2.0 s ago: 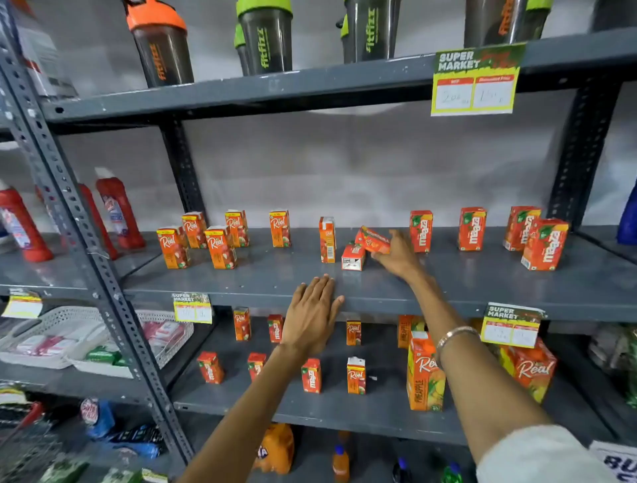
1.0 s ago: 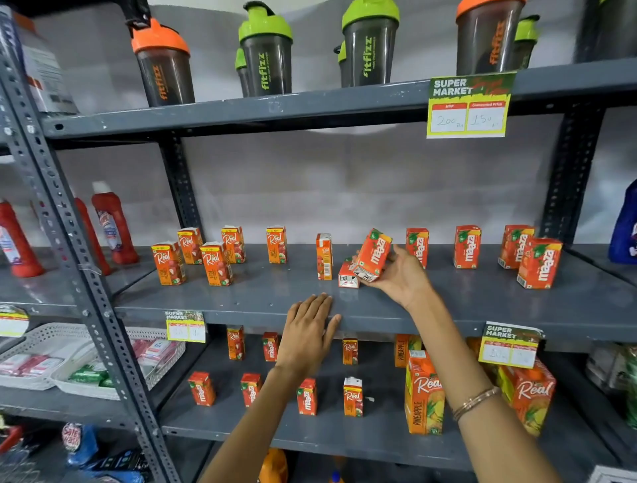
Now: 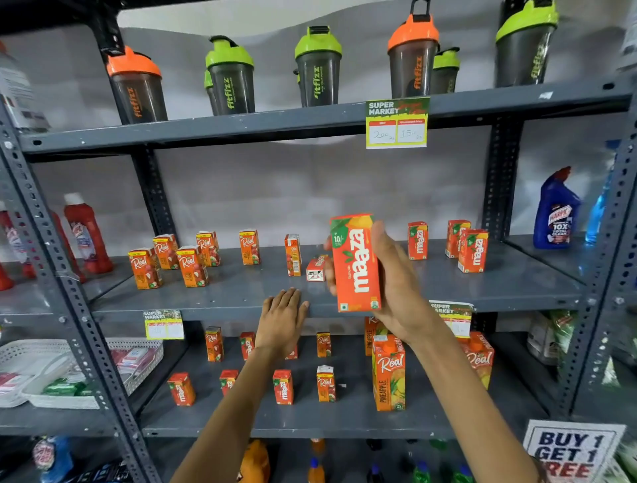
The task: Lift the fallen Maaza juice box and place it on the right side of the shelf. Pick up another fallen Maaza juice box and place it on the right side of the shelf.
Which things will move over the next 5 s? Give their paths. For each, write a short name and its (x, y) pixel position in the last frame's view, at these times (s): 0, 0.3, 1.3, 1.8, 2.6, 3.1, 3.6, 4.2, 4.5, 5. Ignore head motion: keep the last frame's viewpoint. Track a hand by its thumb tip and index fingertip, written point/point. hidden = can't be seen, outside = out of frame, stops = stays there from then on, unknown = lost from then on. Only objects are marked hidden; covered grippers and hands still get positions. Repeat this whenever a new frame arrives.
red Maaza juice box: (355, 263) (398, 271) (406, 257) stops
red Maaza juice box: (317, 269) (317, 269) (317, 269) (330, 255) (341, 249) (357, 228) (376, 272) (379, 259) (360, 262) (360, 262)
left hand: (304, 304)/(298, 290) (306, 302)/(299, 290) (251, 298)/(246, 286) (317, 293)/(311, 276) (303, 305)/(297, 288) (304, 305)/(297, 289) (305, 306)/(297, 289) (304, 305)/(294, 288) (282, 313)/(275, 294) (234, 305)/(232, 290)
right hand: (370, 232)/(343, 231) (408, 253)/(397, 255) (320, 250)/(333, 240) (313, 249)/(335, 253) (352, 233)/(332, 238) (393, 206)/(334, 211) (386, 259)/(376, 252) (387, 254)/(385, 247) (363, 263)/(374, 250) (287, 270)/(305, 250)

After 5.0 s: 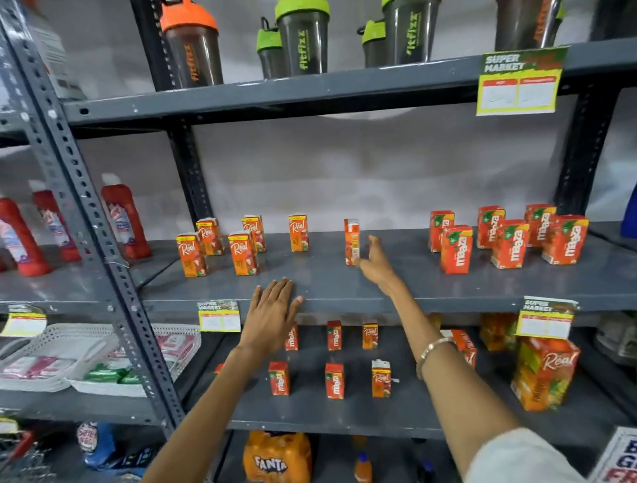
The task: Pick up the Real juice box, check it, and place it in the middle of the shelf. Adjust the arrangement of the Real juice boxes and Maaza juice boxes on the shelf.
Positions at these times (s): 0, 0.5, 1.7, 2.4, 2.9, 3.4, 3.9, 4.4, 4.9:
small orange Real juice box: (351, 242) (325, 247) (270, 264) (270, 243) (278, 250) (280, 252) (280, 253) (290, 259) (290, 255)
left hand: (298, 298)/(290, 280) (286, 300)/(282, 283) (290, 297)/(283, 279) (275, 287)/(274, 270) (236, 274)/(222, 251) (240, 273)/(242, 266) stops
right hand: (350, 260)/(367, 237) (338, 250)/(346, 236) (302, 260)/(301, 245) (285, 246)/(294, 233) (289, 271)/(300, 253) stops

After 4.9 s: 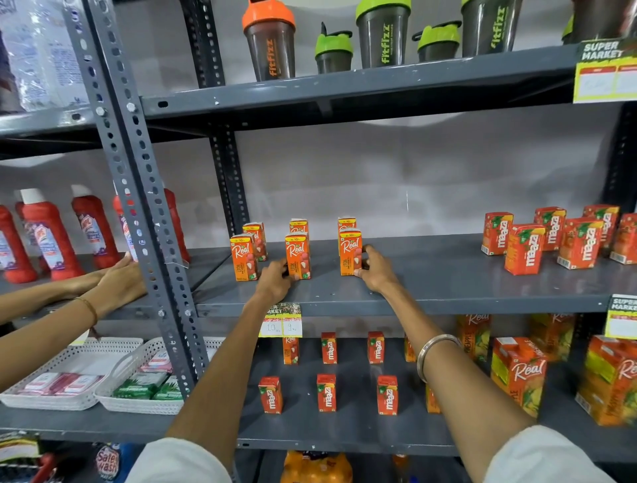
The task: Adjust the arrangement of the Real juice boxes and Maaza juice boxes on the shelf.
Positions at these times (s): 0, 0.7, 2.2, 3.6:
left hand: (296, 277)/(294, 270) (289, 267)/(272, 247) (542, 265)/(515, 250) (534, 260)/(514, 251)
right hand: (352, 271)/(358, 256) (366, 263)/(378, 245) (585, 255)/(578, 243) (588, 260)/(586, 246)

